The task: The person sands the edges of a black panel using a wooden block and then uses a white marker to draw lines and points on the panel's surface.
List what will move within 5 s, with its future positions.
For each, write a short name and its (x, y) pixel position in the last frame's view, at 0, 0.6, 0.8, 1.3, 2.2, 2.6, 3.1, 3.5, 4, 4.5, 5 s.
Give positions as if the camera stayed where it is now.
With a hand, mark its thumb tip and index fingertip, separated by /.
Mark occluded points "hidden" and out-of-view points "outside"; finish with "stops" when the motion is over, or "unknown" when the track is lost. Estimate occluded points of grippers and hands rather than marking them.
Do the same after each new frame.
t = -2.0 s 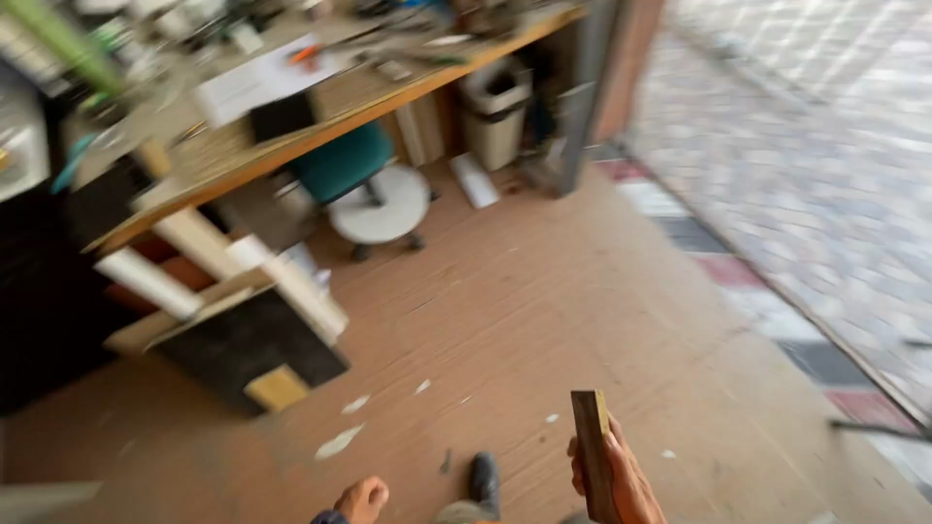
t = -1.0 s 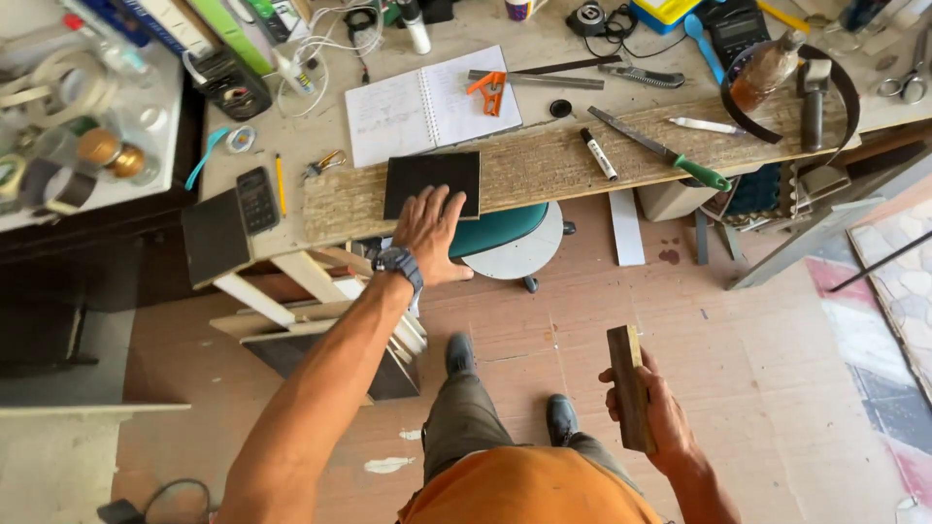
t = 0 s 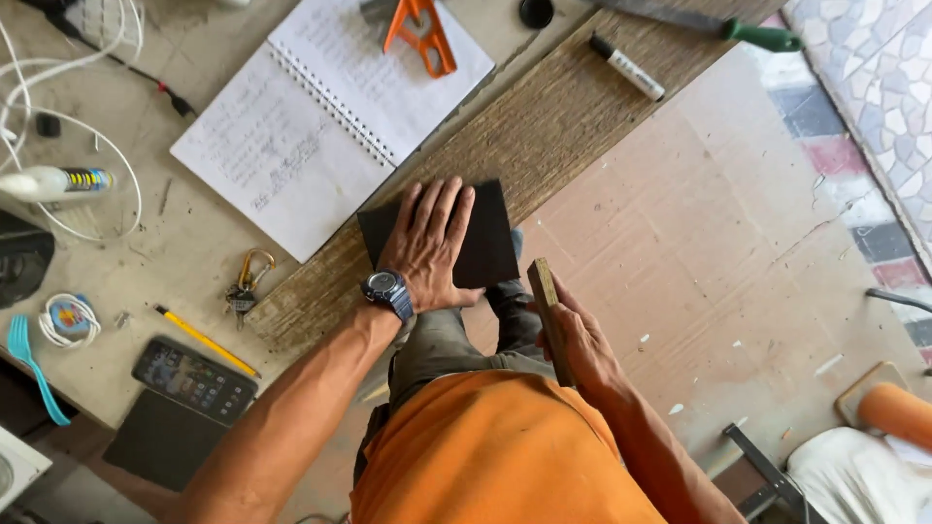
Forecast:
black rectangular panel: (440, 240) (435, 243) (435, 244) (436, 242) (437, 243) (436, 246) (433, 266) (431, 269) (432, 263) (432, 273) (682, 381)
wooden sanding block: (552, 320) (525, 282) (525, 283) (527, 281) (526, 279) (539, 305) (511, 276) (509, 302) (508, 279) (650, 253) outside
left hand: (473, 290)/(472, 190) (470, 292)/(471, 189) (472, 290)/(471, 188) (472, 289)/(471, 188) (471, 293)/(471, 191) (467, 292)/(472, 194) (456, 316)/(480, 225) (463, 322)/(476, 226) (465, 325)/(475, 226) (457, 328)/(484, 233) (771, 401)/(783, 275)
right hand: (559, 305)/(548, 269) (528, 281)/(517, 253) (531, 283)/(518, 253) (533, 286)/(521, 252) (533, 283)/(519, 249) (549, 309)/(539, 269) (519, 284)/(523, 243) (518, 302)/(518, 263) (517, 294)/(518, 258) (660, 243)/(666, 212) (737, 6)/outside

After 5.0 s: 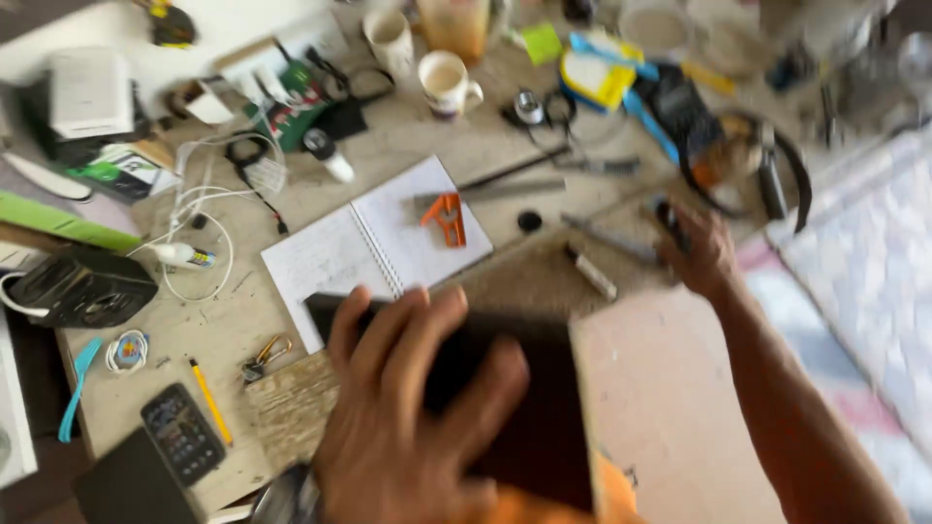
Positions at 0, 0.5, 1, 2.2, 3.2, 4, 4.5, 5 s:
black rectangular panel: (463, 412) (567, 374) (483, 365) (452, 333) (469, 328) (539, 423) (551, 417) (549, 411)
wooden sanding block: (671, 224) (630, 210) (644, 219) (644, 219) (644, 219) hidden hidden hidden
white marker pen: (590, 271) (590, 271) (604, 280) (560, 413) (629, 376) (677, 473) (686, 475) (677, 472)
left hand: (528, 454)/(494, 343) (630, 446)/(563, 302) (524, 411)/(504, 307) (417, 357)/(435, 360) (497, 381)/(498, 294) outside/(598, 394) (574, 517)/(604, 393) (568, 514)/(609, 387)
right hand: (662, 244)/(673, 199) (626, 228)/(621, 196) (612, 287)/(609, 283) (546, 416)/(542, 402) (624, 381)/(617, 363) (683, 458)/(668, 466) (678, 450)/(687, 475) (670, 446)/(681, 476)

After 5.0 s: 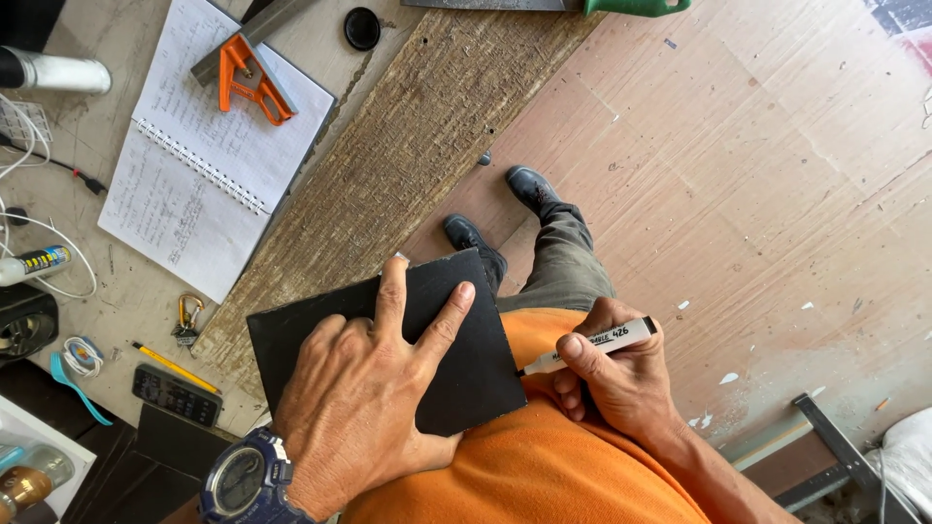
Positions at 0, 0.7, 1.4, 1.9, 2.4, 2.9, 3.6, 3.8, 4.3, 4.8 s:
black rectangular panel: (386, 358) (379, 364) (385, 367) (381, 366) (387, 368) (390, 371) (395, 372) stops
white marker pen: (590, 346) (596, 353) (601, 391) (597, 393) (615, 386) (612, 387) stops
left hand: (455, 441)/(469, 289) (450, 446)/(467, 290) (452, 449)/(467, 295) (450, 449)/(465, 295) (456, 450)/(469, 294) (459, 453)/(470, 297) (460, 455)/(476, 299) (461, 456)/(477, 300) stops
right hand: (562, 336)/(588, 357) (582, 350)/(576, 350) (578, 402)/(592, 390) (575, 405)/(588, 398) (588, 397)/(603, 392) (587, 402)/(599, 391) (584, 398)/(598, 390) (588, 400)/(600, 391) (581, 394)/(596, 383) (580, 400)/(595, 389)

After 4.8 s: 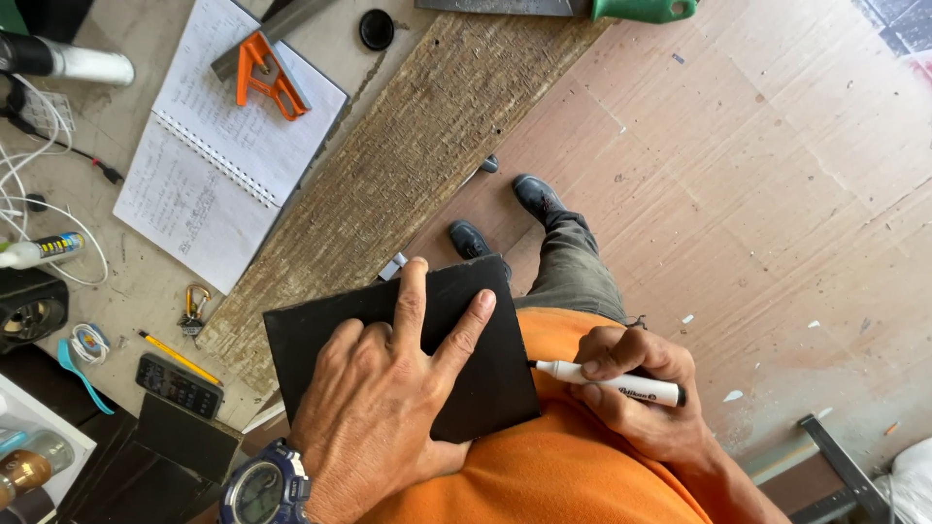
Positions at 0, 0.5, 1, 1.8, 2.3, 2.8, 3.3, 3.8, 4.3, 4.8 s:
white marker pen: (610, 381) (608, 366) (610, 370) (613, 366) (612, 371) (612, 365) (620, 357) (611, 362) (623, 354) (617, 340)
right hand: (581, 388)/(596, 379) (584, 376)/(597, 367) (585, 377)/(598, 369) (590, 377)/(602, 369) (584, 380)/(601, 372) (587, 375)/(601, 366) (598, 360)/(606, 354) (584, 367)/(600, 359) (603, 358)/(616, 353) (598, 345)/(609, 339)

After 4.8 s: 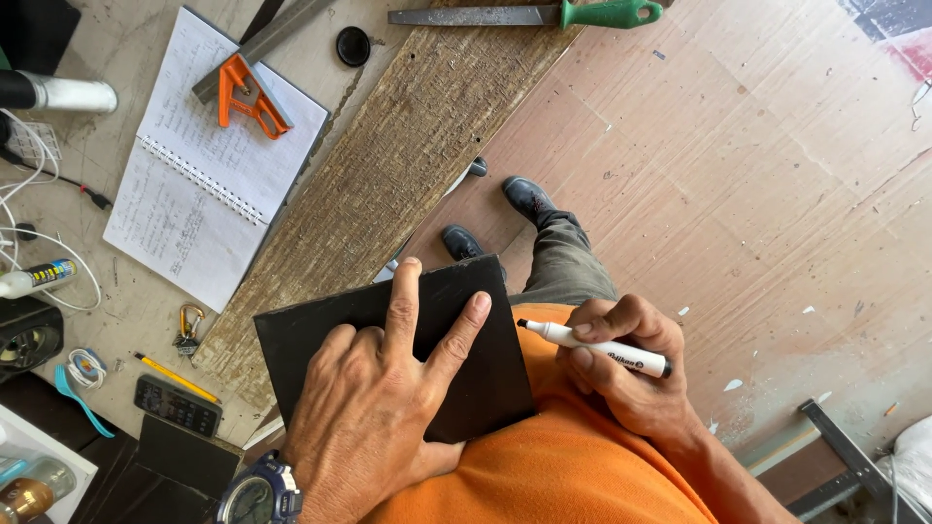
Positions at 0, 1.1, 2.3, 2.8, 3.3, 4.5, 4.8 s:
black rectangular panel: (395, 362) (397, 369) (405, 362) (402, 358) (420, 354) (361, 300) (359, 317)
white marker pen: (596, 345) (595, 347) (602, 339) (616, 315) (614, 281) (597, 250) (605, 275)
left hand: (459, 454)/(486, 296) (463, 458)/(491, 303) (460, 453)/(488, 299) (462, 445)/(484, 294) (461, 434)/(465, 277) (427, 383)/(456, 249) (417, 409)/(442, 243)
right hand: (577, 351)/(587, 344) (577, 352)/(586, 346) (585, 341)/(595, 333) (599, 318)/(604, 310) (598, 278)/(600, 274) (584, 247)/(589, 241) (586, 270)/(590, 271)

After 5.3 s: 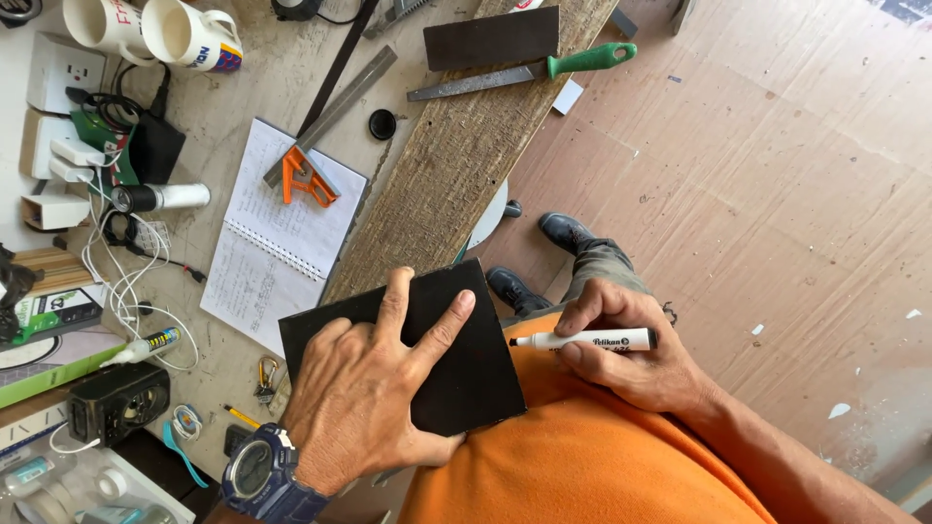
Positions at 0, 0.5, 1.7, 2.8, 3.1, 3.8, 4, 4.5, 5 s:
black rectangular panel: (403, 361) (405, 366) (406, 362) (410, 365) (413, 366) (419, 369) (421, 369) (420, 371) (378, 259)
white marker pen: (585, 341) (581, 346) (579, 338) (596, 350) (593, 357) (597, 376) (598, 378) (595, 379) (494, 277)
left hand: (460, 445)/(471, 292) (465, 448)/(472, 297) (465, 446)/(474, 295) (466, 447)/(474, 297) (467, 449)/(473, 297) (467, 448)/(469, 295) (466, 448)/(468, 296) (463, 447)/(466, 297) (420, 261)/(337, 158)
right hand: (565, 346)/(565, 338) (560, 354)/(563, 346) (557, 345)/(561, 338) (574, 360)/(581, 351) (568, 368)/(577, 358) (575, 389)/(581, 380) (576, 393)/(582, 384) (574, 392)/(579, 382) (454, 355)/(452, 263)

